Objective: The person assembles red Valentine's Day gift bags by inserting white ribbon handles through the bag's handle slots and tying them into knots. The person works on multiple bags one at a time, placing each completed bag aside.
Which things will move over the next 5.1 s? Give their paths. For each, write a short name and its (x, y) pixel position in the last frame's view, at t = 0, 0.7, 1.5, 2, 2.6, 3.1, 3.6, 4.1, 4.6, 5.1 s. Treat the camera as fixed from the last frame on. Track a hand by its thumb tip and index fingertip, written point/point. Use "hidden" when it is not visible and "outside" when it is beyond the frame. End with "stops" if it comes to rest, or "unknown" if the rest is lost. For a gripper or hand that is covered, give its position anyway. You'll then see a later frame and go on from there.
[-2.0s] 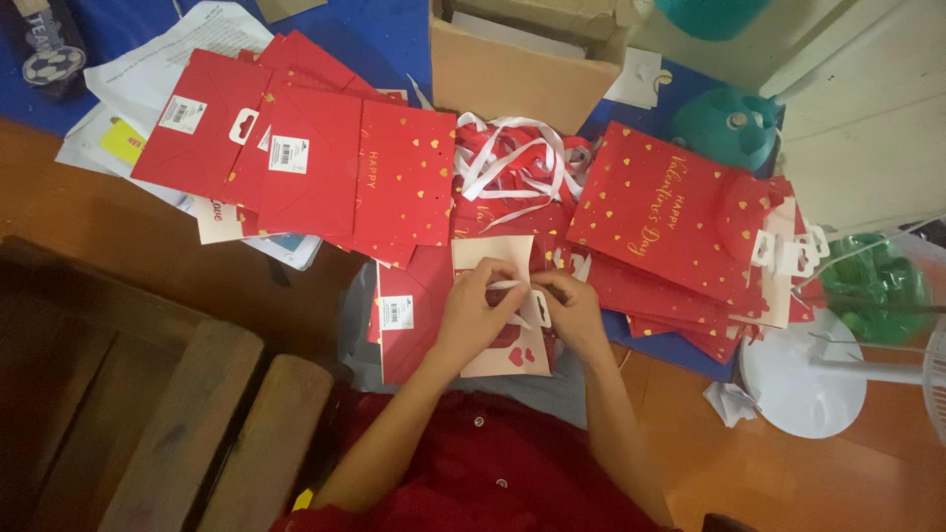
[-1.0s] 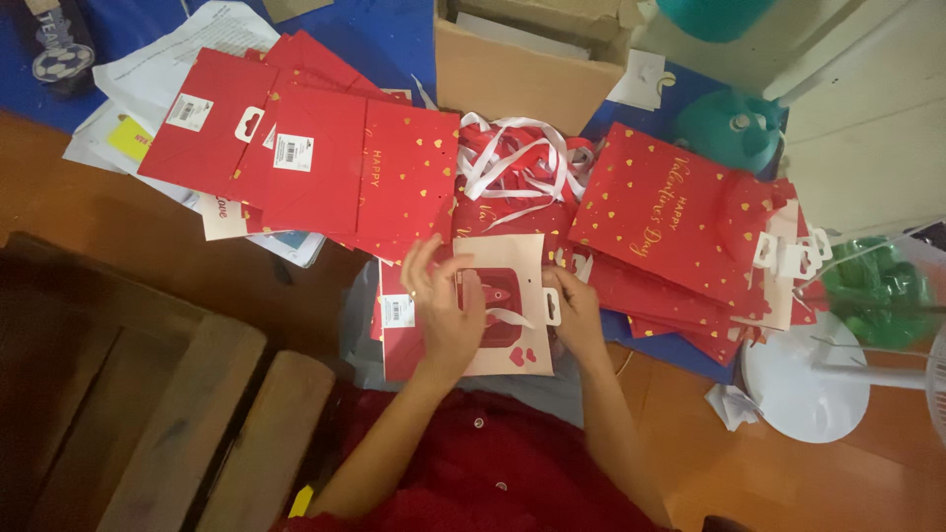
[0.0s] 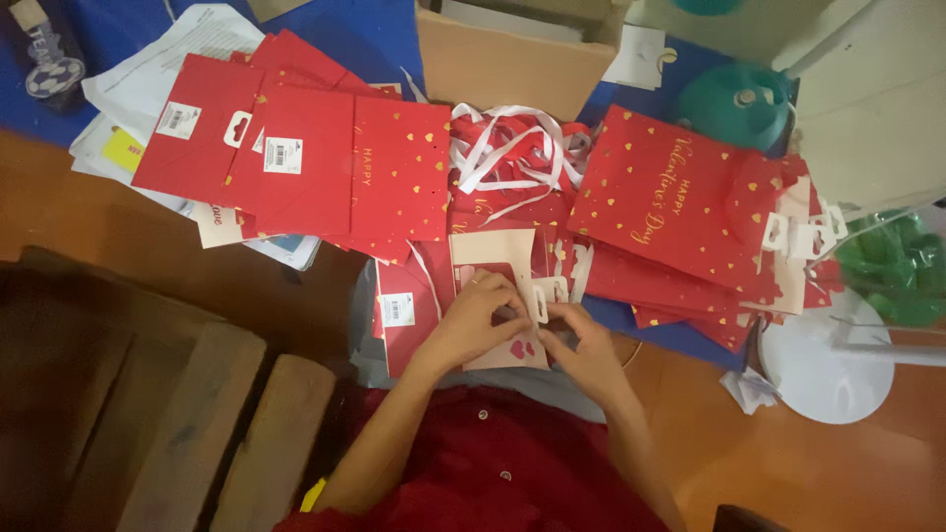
white ribbon handle: (433, 288) (430, 286) (429, 288) (431, 293) (427, 310) (423, 316) (422, 320) (523, 321) (449, 366) (461, 374)
right hand: (542, 335)/(540, 308) (533, 334)/(531, 320) (531, 324)/(533, 313) (534, 320)/(533, 309) (535, 318)/(536, 304) (537, 308)/(539, 305) (536, 317)/(535, 311) (531, 322)/(531, 314) (532, 314)/(533, 311) (539, 314)/(540, 311)

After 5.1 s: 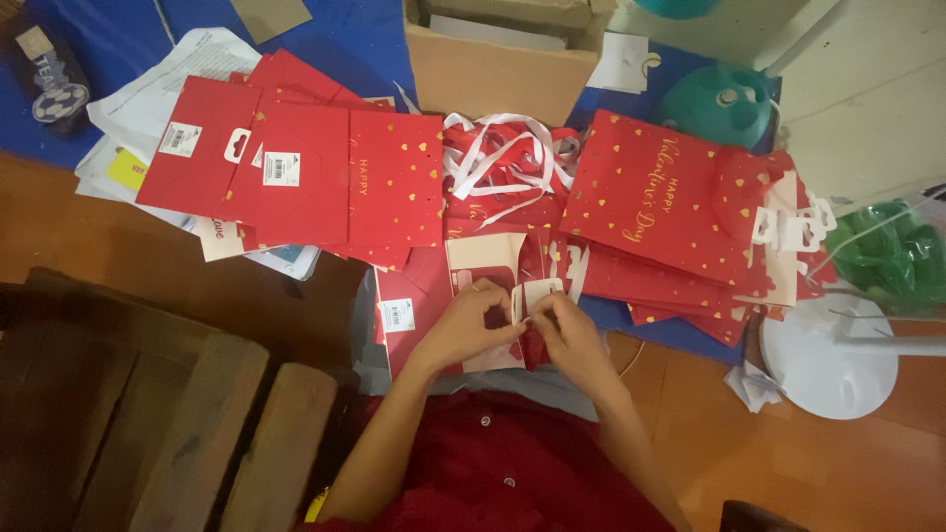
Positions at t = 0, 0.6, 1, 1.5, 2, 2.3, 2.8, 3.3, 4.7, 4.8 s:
white ribbon handle: (463, 380) (477, 374) (489, 365) (498, 360) (501, 360) (532, 316) (531, 318) (535, 323) (552, 368) (553, 370)

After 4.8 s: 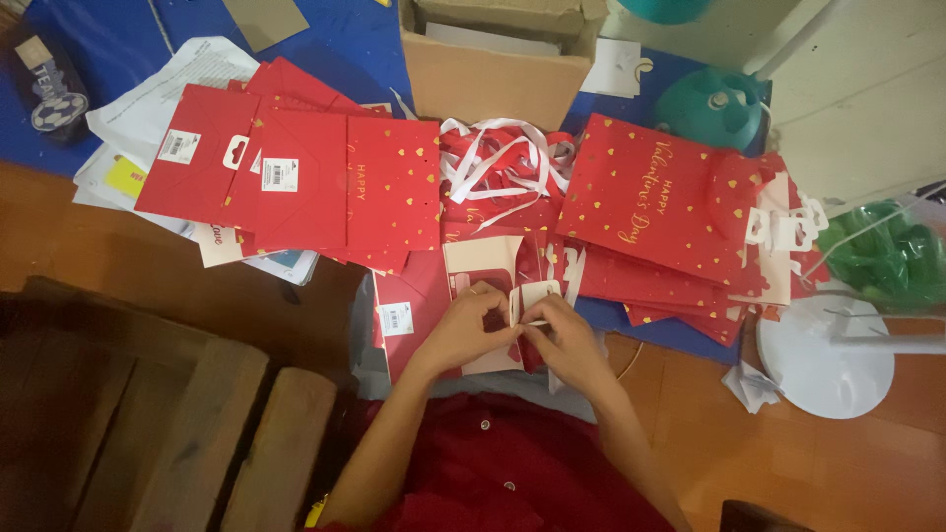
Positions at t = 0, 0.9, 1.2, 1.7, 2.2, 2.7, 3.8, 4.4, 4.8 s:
cream and red "Packed with Love" gift bag: (457, 310) (458, 307) (458, 308) (457, 310) (456, 310) (454, 311) (497, 313) (465, 219) (451, 267)
white ribbon handle: (551, 372) (554, 377) (556, 380) (556, 383) (555, 386) (558, 379) (517, 300) (548, 359) (556, 337)
left hand: (517, 335)/(503, 325) (520, 338)/(511, 325) (519, 335)/(515, 326) (515, 335)/(514, 327) (524, 346)/(504, 332) (503, 333)/(492, 311) (502, 313)/(482, 304) (522, 318)/(513, 306) (523, 292)/(508, 290)
right hand: (526, 330)/(530, 323) (537, 323)/(535, 313) (535, 326)/(535, 312) (534, 331)/(533, 319) (542, 328)/(525, 316) (527, 320)/(544, 273) (554, 303)/(552, 276) (567, 276)/(564, 268) (542, 296)/(542, 287)

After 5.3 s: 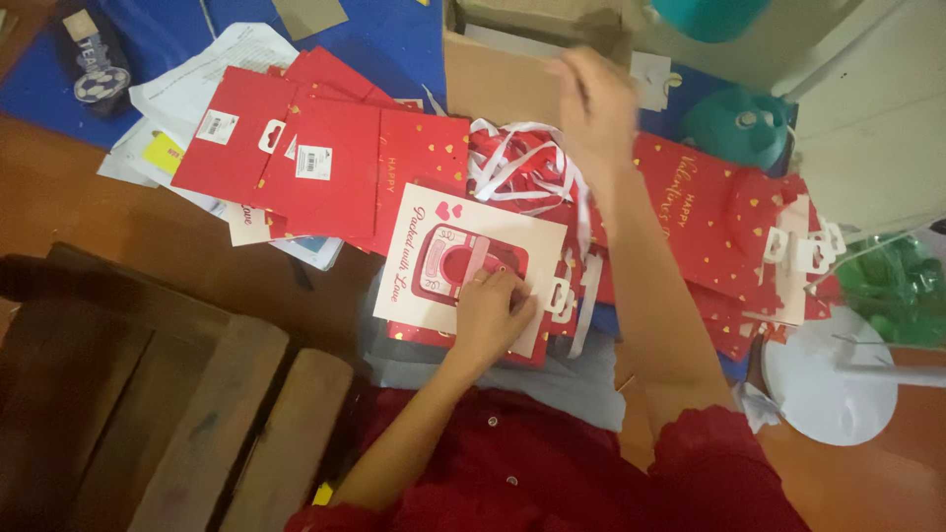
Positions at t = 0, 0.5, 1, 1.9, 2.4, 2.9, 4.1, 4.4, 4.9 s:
cream and red "Packed with Love" gift bag: (469, 270) (468, 271) (464, 272) (459, 280) (453, 282) (456, 286) stops
white ribbon handle: (587, 303) (564, 349) hidden hidden hidden hidden hidden hidden hidden
white ribbon handle: (579, 199) (517, 223) (548, 239) (540, 249) (508, 283) (505, 288) (506, 293) (500, 285) (495, 277)
left hand: (532, 298)/(521, 295) (524, 305)/(514, 300) (517, 292)/(512, 280) (527, 308)/(515, 317) (519, 288)/(511, 291) (506, 288)/(503, 280) (518, 291)/(515, 286) (507, 277)/(507, 275) (501, 271)/(499, 271)
right hand: (551, 57)/(550, 49) (553, 265)/(549, 249) (558, 291)/(567, 261) (513, 302)/(520, 276) (530, 280)/(527, 280) (530, 289)/(529, 282) (535, 296)/(535, 290) stops

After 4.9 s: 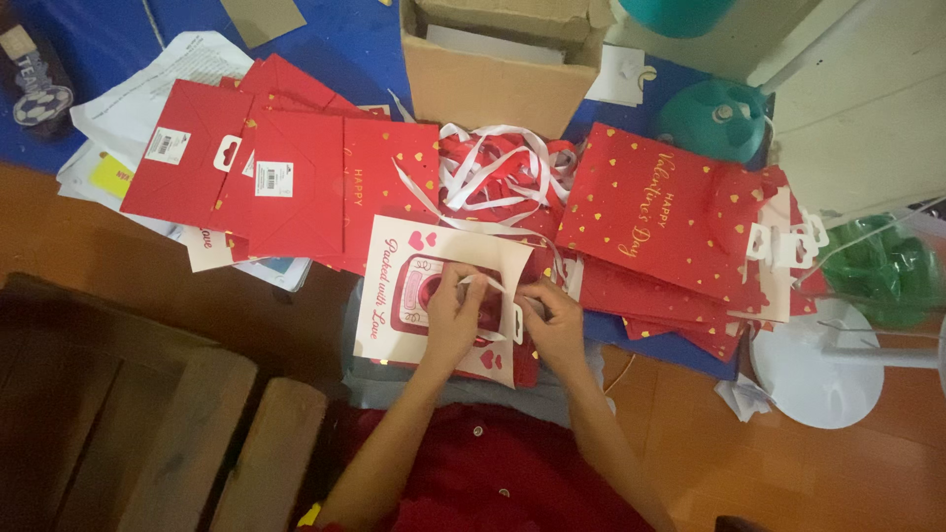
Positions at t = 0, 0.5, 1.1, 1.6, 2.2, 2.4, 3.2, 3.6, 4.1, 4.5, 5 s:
white ribbon handle: (477, 284) (470, 283) (469, 285) (470, 293) (476, 302) (480, 302) (392, 308) (378, 344) (382, 357) (383, 364) (435, 366)
left hand: (483, 277)/(481, 277) (476, 273)/(476, 275) (493, 285)/(492, 285) (500, 293)/(497, 282) (504, 291)/(499, 289) (505, 294)/(502, 281) (536, 367)/(521, 323) (515, 323)/(513, 298) (503, 301)/(493, 299) (495, 308)/(488, 304) (489, 301)/(482, 303)
right hand: (517, 300)/(518, 293) (518, 300)/(517, 294) (517, 299)/(516, 293) (520, 298)/(517, 291) (523, 292)/(519, 288) (523, 293)/(520, 291) (526, 300)/(532, 268) (529, 290)/(529, 264) (505, 313)/(506, 297) stops

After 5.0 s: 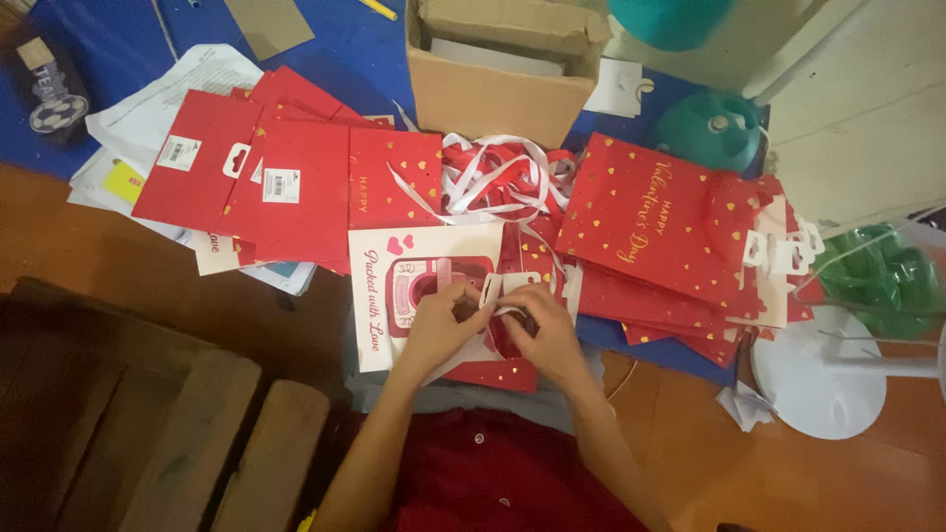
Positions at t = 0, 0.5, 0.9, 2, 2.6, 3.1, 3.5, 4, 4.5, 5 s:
white ribbon handle: (436, 371) (435, 370) (508, 311) (521, 318) (521, 314) (529, 315) (522, 326) (523, 324) (515, 312) (520, 309)

